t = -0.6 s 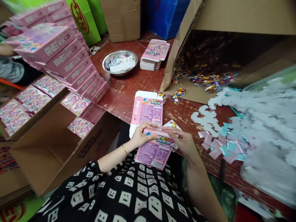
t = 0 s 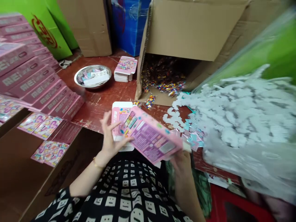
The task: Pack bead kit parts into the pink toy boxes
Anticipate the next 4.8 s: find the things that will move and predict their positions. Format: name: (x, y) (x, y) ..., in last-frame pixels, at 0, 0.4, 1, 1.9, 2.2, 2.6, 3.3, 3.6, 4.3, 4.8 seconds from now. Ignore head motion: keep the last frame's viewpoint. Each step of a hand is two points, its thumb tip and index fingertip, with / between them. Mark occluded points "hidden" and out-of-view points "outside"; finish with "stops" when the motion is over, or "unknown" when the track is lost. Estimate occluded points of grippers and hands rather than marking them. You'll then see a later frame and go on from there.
pink toy box: (150, 136) (141, 190) (127, 139) (135, 144) (127, 143) (124, 135) stops
wand pattern card: (153, 135) (153, 135) (153, 135) (153, 135) (153, 135) (155, 131) (172, 121) (167, 122) stops
bag of coloured beads: (150, 101) (150, 101) (150, 101) (150, 101) (150, 101) (150, 101) (151, 100) (151, 101) (147, 101) (141, 111)
small pink sachet: hidden hidden (177, 131) (183, 124) hidden hidden hidden hidden hidden hidden
left hand: (132, 138)/(123, 128) (140, 169)/(143, 171) (129, 131)/(123, 128) (131, 141)/(125, 133) (127, 134)/(120, 131) (125, 122)/(116, 111) (154, 100)/(150, 96) (151, 106)/(148, 96) (150, 97)/(152, 98) (140, 107)/(144, 105)
right hand: (175, 148)/(170, 144) (152, 177)/(153, 171) (155, 130)/(158, 133) (180, 123)/(177, 122) (158, 119)/(156, 114) (155, 131)/(158, 133) (177, 123)/(181, 122) (168, 126)/(170, 118) stops

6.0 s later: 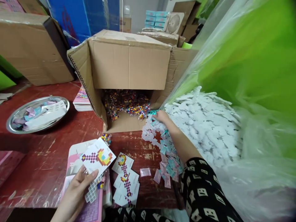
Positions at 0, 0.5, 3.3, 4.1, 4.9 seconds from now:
pink toy box: (87, 197) (87, 197) (72, 175) (75, 177) (61, 187)
left hand: (102, 169)/(95, 158) (102, 169)/(97, 159) (61, 202)/(57, 183) (50, 189)/(47, 180) (34, 210)/(41, 198)

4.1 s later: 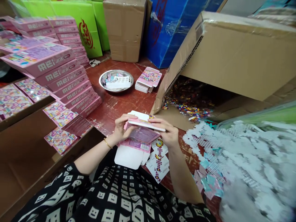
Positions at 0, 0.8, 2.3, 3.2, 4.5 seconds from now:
pink toy box: (143, 131) (140, 130) (98, 119) (96, 111) (96, 111)
pink toy box: (134, 148) (134, 148) (129, 140) (137, 137) (139, 126)
left hand: (136, 127)/(133, 121) (131, 132)/(137, 128) (90, 119)/(83, 115) (119, 132)/(117, 121) (133, 128)/(129, 123)
right hand: (156, 127)/(151, 125) (155, 137)/(149, 129) (130, 123)/(131, 119) (137, 130)/(142, 121) (141, 133)/(150, 126)

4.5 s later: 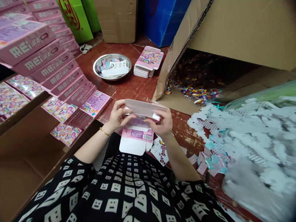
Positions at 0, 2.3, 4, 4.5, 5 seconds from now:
pink toy box: (141, 114) (126, 121) (136, 132) stops
wand pattern card: (161, 147) (161, 147) (195, 112) (206, 126) (206, 135)
white plastic pegboard: hidden hidden (196, 124) (196, 127) (197, 135)
left hand: (134, 116)/(130, 111) (133, 131)/(124, 117) (172, 101)/(172, 100) unknown
right hand: (144, 120)/(153, 112) (182, 142)/(188, 142) (198, 113)/(214, 106) (216, 125)/(214, 124) (215, 136)/(212, 133)

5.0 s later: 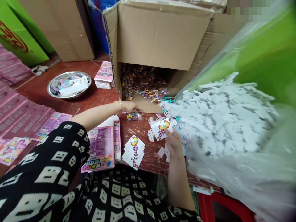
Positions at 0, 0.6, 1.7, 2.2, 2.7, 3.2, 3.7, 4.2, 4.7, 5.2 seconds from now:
pink toy box: (99, 147) (99, 147) (99, 147) (99, 147) (99, 147) (99, 147) (99, 149) (100, 150) (79, 153) (87, 142)
wand pattern card: (162, 128) (137, 122) (115, 129) (119, 121) (117, 125) (108, 133) (105, 120) (95, 122) (67, 119) (83, 121)
bag of coloured beads: hidden (133, 133) (110, 142) (118, 136) hidden hidden hidden hidden (70, 92) (93, 99)
white plastic pegboard: (153, 131) (148, 116) (107, 145) (113, 138) (112, 145) (102, 133) (95, 125) (88, 126) (64, 132) (74, 125)
teal plastic pen tool: hidden hidden (167, 99) (172, 97) (114, 120) (108, 125) (103, 114) (94, 115) (80, 104) (97, 112)
right hand: (162, 128)/(163, 126) (139, 123)/(141, 120) (170, 99)/(171, 99) (176, 88)/(176, 90) (117, 145)/(111, 138) (103, 129)/(106, 116) (100, 115)/(104, 110) (90, 117)/(94, 111) (70, 111)/(79, 95) (92, 120)/(94, 104)

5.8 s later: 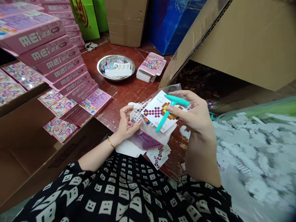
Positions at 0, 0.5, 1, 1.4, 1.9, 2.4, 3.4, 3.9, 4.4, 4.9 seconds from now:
pink toy box: (146, 136) (147, 137) (147, 136) (142, 137) (141, 136) (145, 133) (147, 124) (144, 126) (148, 122) (145, 130)
wand pattern card: (160, 112) (169, 118) (166, 108) (164, 115) (156, 117) (144, 122) hidden hidden hidden hidden
bag of coloured beads: (171, 90) (176, 92) (167, 81) (165, 92) (159, 104) hidden hidden hidden hidden hidden
white plastic pegboard: (139, 115) (145, 121) (140, 115) (141, 121) (141, 116) hidden hidden hidden hidden hidden
teal plastic pen tool: (171, 106) (179, 109) (176, 97) (172, 106) (168, 115) (156, 126) (169, 122) (141, 124) hidden hidden
left hand: (141, 122)/(133, 108) (137, 119)/(132, 114) (134, 121)/(129, 117) (138, 122)/(140, 118) (134, 114)/(138, 113) (148, 127)/(142, 114) (147, 129)/(135, 110) (147, 132)/(126, 114) (141, 119)/(137, 116) (140, 126)/(146, 124)
right hand: (163, 108)/(167, 95) (168, 115)/(171, 99) (166, 103)/(171, 86) (164, 111)/(166, 97) (162, 119)/(163, 107) (156, 128)/(147, 113) (166, 123)/(164, 113) (144, 131)/(142, 123) (161, 124)/(167, 119) (159, 131)/(152, 123)

